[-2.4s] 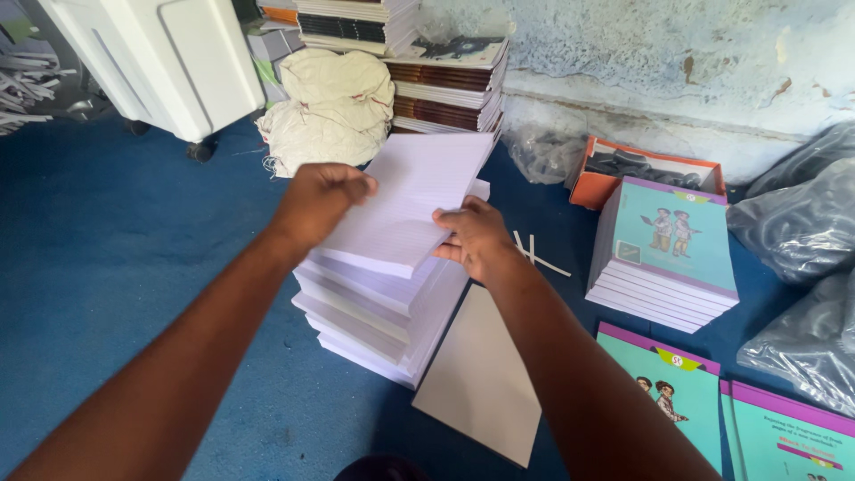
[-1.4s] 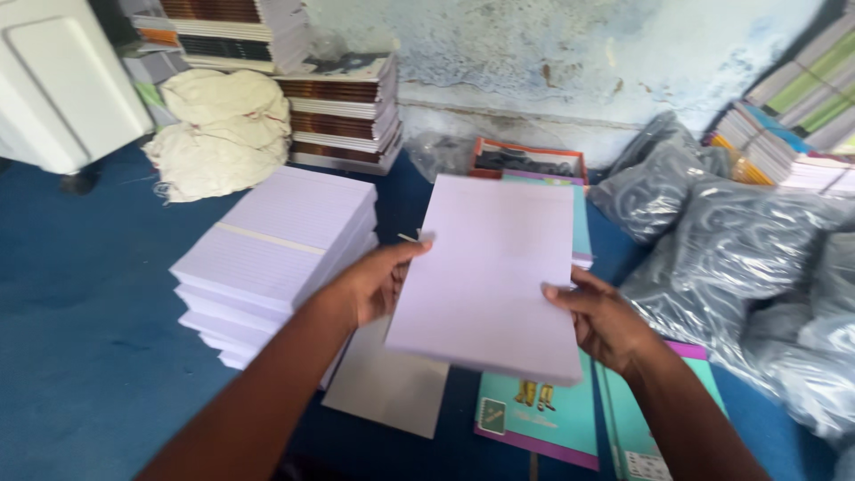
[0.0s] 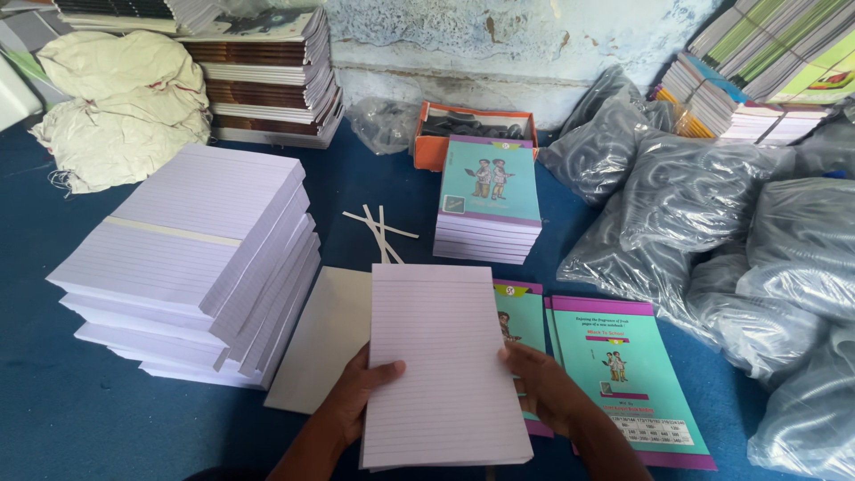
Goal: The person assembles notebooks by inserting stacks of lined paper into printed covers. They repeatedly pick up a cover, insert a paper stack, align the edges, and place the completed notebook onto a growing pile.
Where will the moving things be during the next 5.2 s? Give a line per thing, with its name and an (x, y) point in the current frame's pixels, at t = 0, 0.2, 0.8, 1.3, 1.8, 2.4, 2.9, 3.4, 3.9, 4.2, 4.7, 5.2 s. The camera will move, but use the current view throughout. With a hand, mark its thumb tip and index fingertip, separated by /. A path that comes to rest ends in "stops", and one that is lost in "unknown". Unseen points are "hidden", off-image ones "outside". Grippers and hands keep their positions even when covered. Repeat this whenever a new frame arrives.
stack of lined paper: (441, 361) (431, 358) (422, 358) (422, 355) (420, 354) (370, 367) (375, 377) (436, 373) (440, 374) stops
teal front cover with two cartoon students: (522, 334) (522, 334) (522, 334) (517, 333) (575, 294) (450, 350) (453, 361) (448, 365) stops
left hand: (405, 364)/(395, 343) (394, 360)/(385, 341) (392, 359)/(384, 338) (392, 361)/(384, 339) (389, 357)/(382, 336) (392, 363)/(387, 340) (402, 366)/(399, 346) (406, 372)/(400, 346) (408, 375)/(402, 346) (408, 369)/(398, 344) (395, 348)/(401, 344) (409, 366)/(404, 345)
right hand: (503, 350)/(497, 351) (525, 347)/(535, 358) (506, 386)/(552, 377) (552, 350)/(564, 343) (622, 317)/(626, 311) (497, 353)/(515, 342) (488, 356)/(489, 360) (478, 370)/(487, 352) stops

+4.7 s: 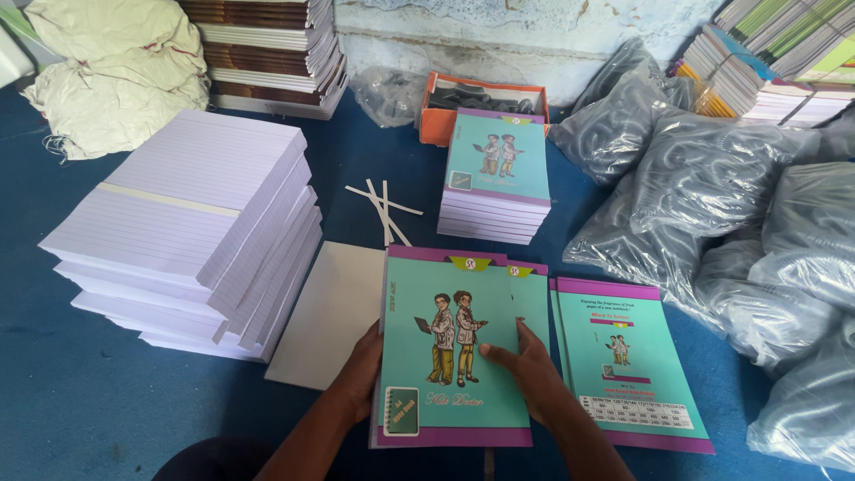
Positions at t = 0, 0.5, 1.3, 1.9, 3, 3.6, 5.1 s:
stack of lined paper: (446, 349) (448, 349) (450, 349) (431, 335) (429, 333) (426, 329) (480, 337)
teal front cover with two cartoon students: (453, 342) (452, 344) (455, 343) (432, 321) (430, 319) (426, 316) (482, 327)
teal back cover with printed table: (625, 361) (625, 361) (625, 361) (625, 361) (626, 311) (581, 319) hidden
left hand: (400, 325)/(406, 320) (414, 343)/(409, 321) (412, 347)/(407, 316) (392, 330)/(394, 311) (390, 327)/(395, 309) (390, 326)/(396, 306) (447, 330)/(446, 314)
right hand: (482, 349)/(495, 325) (481, 348)/(496, 327) (481, 352)/(500, 327) (540, 330)/(555, 336) (626, 336)/(632, 349) (625, 308)/(627, 286) (547, 344)/(539, 322)

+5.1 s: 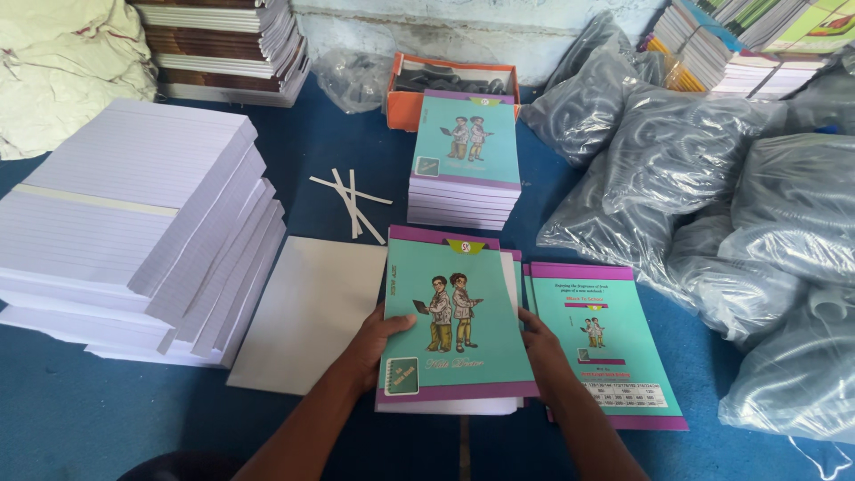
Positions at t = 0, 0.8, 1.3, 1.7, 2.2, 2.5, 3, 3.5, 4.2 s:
teal front cover with two cartoon students: (452, 314) (467, 310) stops
clear plastic sheet: (313, 311) (313, 311) (313, 311) (313, 311) (313, 311) (313, 311) (313, 311) (311, 315) (435, 316)
left hand: (414, 320)/(415, 303) (436, 308)/(430, 289) (434, 306)/(431, 296) (441, 304)/(424, 287) (420, 302)/(408, 296) (386, 314)/(356, 297) (372, 332)/(349, 319) (343, 308)/(338, 314) (466, 309)/(456, 310)
right hand: (518, 328)/(510, 306) (517, 309)/(511, 318) (497, 322)/(506, 326) (498, 323)/(509, 322) stops

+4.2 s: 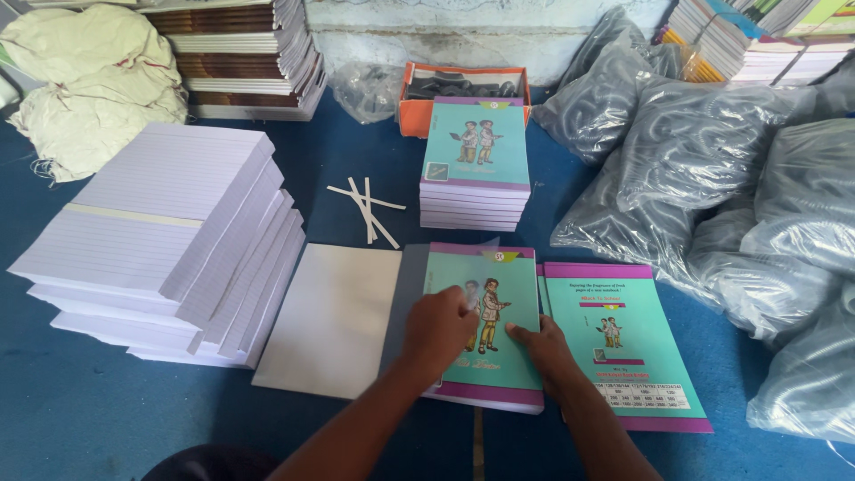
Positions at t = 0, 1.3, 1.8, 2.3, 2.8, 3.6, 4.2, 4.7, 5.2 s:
stack of lined paper: (478, 327) (480, 331) (480, 329) (479, 332) (489, 303) (486, 290) (495, 297) stops
teal front cover with two cartoon students: (481, 321) (481, 323) (481, 321) (481, 324) (486, 303) (484, 305) (491, 311) stops
clear plastic sheet: (444, 321) (471, 324) (477, 321) (479, 324) (486, 303) (483, 305) (491, 311) stops
left hand: (475, 314)/(465, 315) (435, 325)/(410, 312) (444, 317)/(422, 306) (448, 322)/(425, 310) (425, 293)/(396, 268) (421, 284)/(406, 256) (420, 287)/(412, 259) (430, 294)/(417, 269) (431, 293)/(416, 270)
right hand: (509, 327)/(526, 322) (534, 314)/(531, 326) (519, 320)/(521, 327) (512, 332)/(527, 326) (514, 295)/(522, 266) (507, 294)/(498, 258) (574, 313)/(582, 270) (564, 316)/(562, 301) (566, 314)/(562, 299)

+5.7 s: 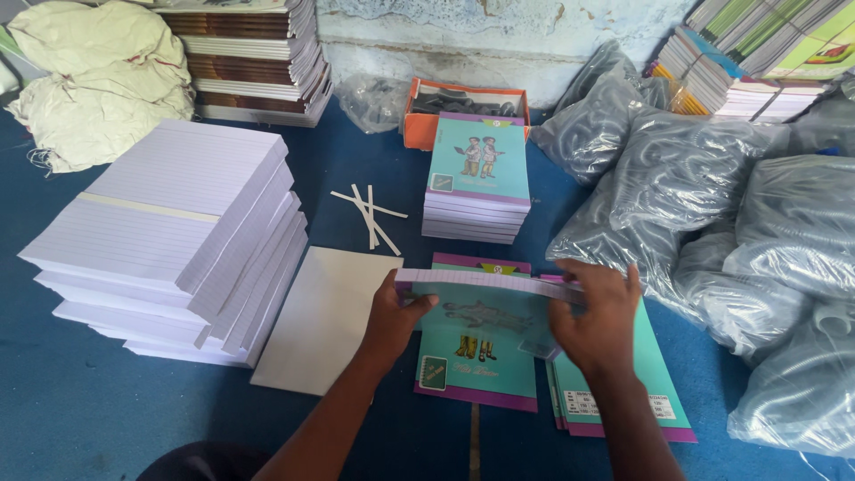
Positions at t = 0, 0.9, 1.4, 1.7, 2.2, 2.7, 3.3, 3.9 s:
stack of lined paper: (492, 305) (483, 308) (498, 303) (495, 287) (507, 269) (502, 279) (500, 283) (496, 277)
teal front cover with two cartoon students: (489, 317) (474, 318) (495, 308) (495, 291) (504, 280) (498, 290) stops
clear plastic sheet: (489, 317) (474, 318) (495, 308) (495, 291) (504, 280) (498, 290) stops
left hand: (436, 297)/(425, 280) (434, 300)/(424, 284) (409, 285)/(375, 273) (446, 292)/(450, 285) (459, 275)/(451, 266) (456, 288)/(447, 278) (458, 291)/(446, 275) (455, 287)/(438, 275)
right hand: (558, 299)/(560, 261) (474, 310)/(477, 277) (499, 290)/(496, 275) (521, 277)/(518, 263) (528, 287)/(528, 289) (524, 299)/(526, 296) (520, 300)/(537, 284) (516, 300)/(532, 286)

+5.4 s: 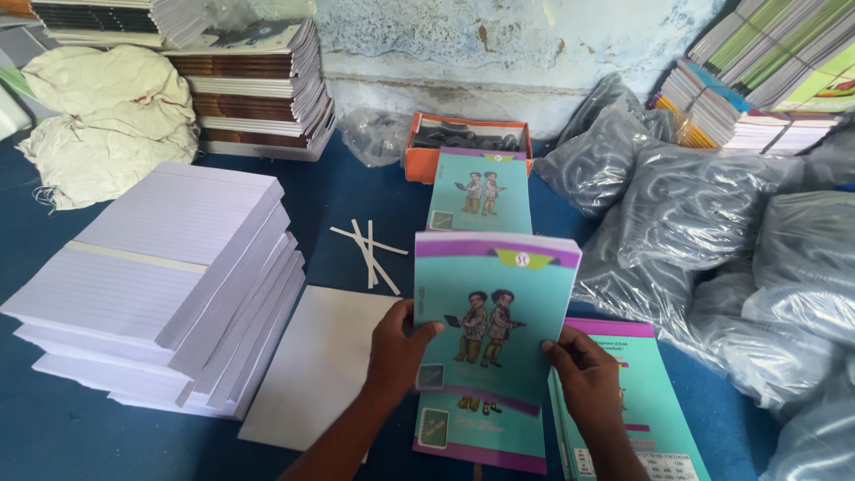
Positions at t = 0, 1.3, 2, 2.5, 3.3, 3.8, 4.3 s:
stack of lined paper: (489, 321) (488, 174) (482, 186) (482, 191) stops
teal front cover with two cartoon students: (488, 327) (488, 171) (482, 183) (482, 189) stops
clear plastic sheet: (488, 327) (488, 171) (482, 183) (482, 189) stops
left hand: (440, 326)/(430, 314) (453, 154)/(445, 156) (454, 169)/(451, 165) (453, 174)/(446, 172) (454, 177)/(443, 170) (454, 177)/(443, 171) (452, 179)/(447, 176)
right hand: (549, 345)/(544, 333) (535, 162)/(533, 169) (524, 174)/(521, 181) (520, 180)/(518, 186) (521, 185)/(521, 191) stops

